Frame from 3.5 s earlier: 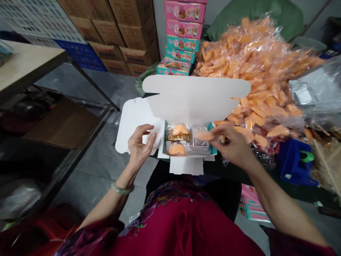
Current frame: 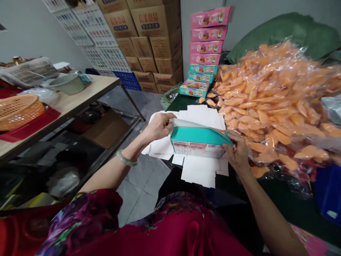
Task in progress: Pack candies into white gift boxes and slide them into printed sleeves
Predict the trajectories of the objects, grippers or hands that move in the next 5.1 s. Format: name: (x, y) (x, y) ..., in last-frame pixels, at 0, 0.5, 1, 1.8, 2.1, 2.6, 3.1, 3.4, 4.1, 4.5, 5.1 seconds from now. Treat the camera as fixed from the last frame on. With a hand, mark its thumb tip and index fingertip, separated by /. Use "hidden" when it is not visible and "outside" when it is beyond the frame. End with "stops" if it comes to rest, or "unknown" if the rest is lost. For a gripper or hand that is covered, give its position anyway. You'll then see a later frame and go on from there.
teal printed gift box: (200, 141) (200, 141) (201, 143) (202, 146) (203, 147) (204, 148) (205, 142) (205, 141) (203, 143) (202, 140) (203, 140)
left hand: (171, 126)/(177, 127) (173, 129)/(176, 131) (188, 149)/(198, 133) (189, 149)/(203, 145) (191, 150)/(204, 145) (192, 150)/(206, 146) (193, 152)/(204, 149) (193, 152)/(204, 149) (193, 150)/(202, 147) (196, 146)/(203, 139) (197, 147)/(203, 140)
right hand: (222, 144)/(226, 136) (224, 143)/(226, 137) (217, 146)/(208, 134) outside outside outside (224, 142)/(228, 154) (219, 135)/(227, 149) (212, 150)/(216, 158) outside outside

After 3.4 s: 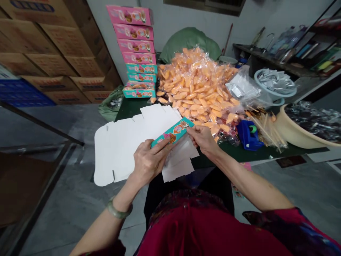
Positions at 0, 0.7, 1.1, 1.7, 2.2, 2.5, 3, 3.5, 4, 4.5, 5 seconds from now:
teal printed gift box: (173, 136) (174, 138) (175, 135) (177, 135) (173, 130) (164, 136) (160, 138) (167, 134) (164, 123) (137, 75) (139, 81)
left hand: (166, 151)/(175, 143) (165, 149)/(173, 142) (167, 144)/(171, 135) (168, 145)/(172, 136) (168, 147)/(167, 141) (162, 150)/(160, 144) (161, 150)/(156, 148) (165, 144)/(157, 140) (162, 128)/(157, 115) (131, 81)/(134, 70) (138, 89)/(139, 78)
right hand: (182, 126)/(192, 135) (181, 141)/(186, 146) (258, 140)/(259, 143) (255, 146)/(260, 149) (226, 151)/(226, 155) (166, 143)/(174, 149) (155, 138)/(168, 145) (163, 157)/(168, 162) (173, 163)/(171, 167) (147, 103)/(146, 103) (162, 101)/(158, 99)

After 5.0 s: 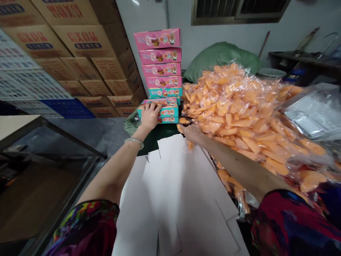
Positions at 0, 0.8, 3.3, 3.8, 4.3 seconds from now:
smartphone: hidden hidden (192, 118) (188, 124) (191, 144)
right hand: (185, 131)/(180, 128) (186, 125)/(183, 124) (204, 138)/(199, 137) (204, 135)/(198, 135) (204, 135)/(198, 126)

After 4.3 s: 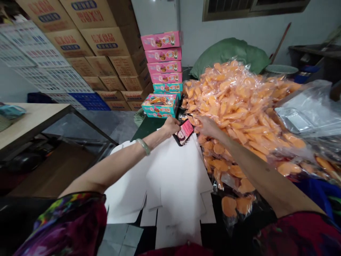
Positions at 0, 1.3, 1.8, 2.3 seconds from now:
smartphone: (184, 132) hidden outside outside
left hand: (182, 130)/(182, 128) (278, 211)/(259, 200) unknown

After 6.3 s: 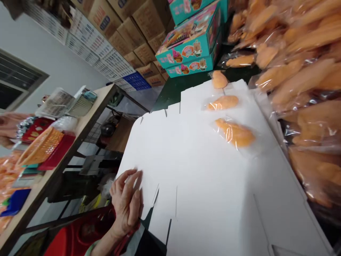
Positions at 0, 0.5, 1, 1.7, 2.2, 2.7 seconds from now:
stack of flat white box blanks: (200, 171) (200, 171) (200, 171) (180, 159) (174, 161) (160, 158)
left hand: (135, 190)/(140, 172) (136, 188)/(140, 171) (141, 189)/(146, 174) (210, 254)/(206, 206) outside/(189, 223) (155, 252)/(165, 238)

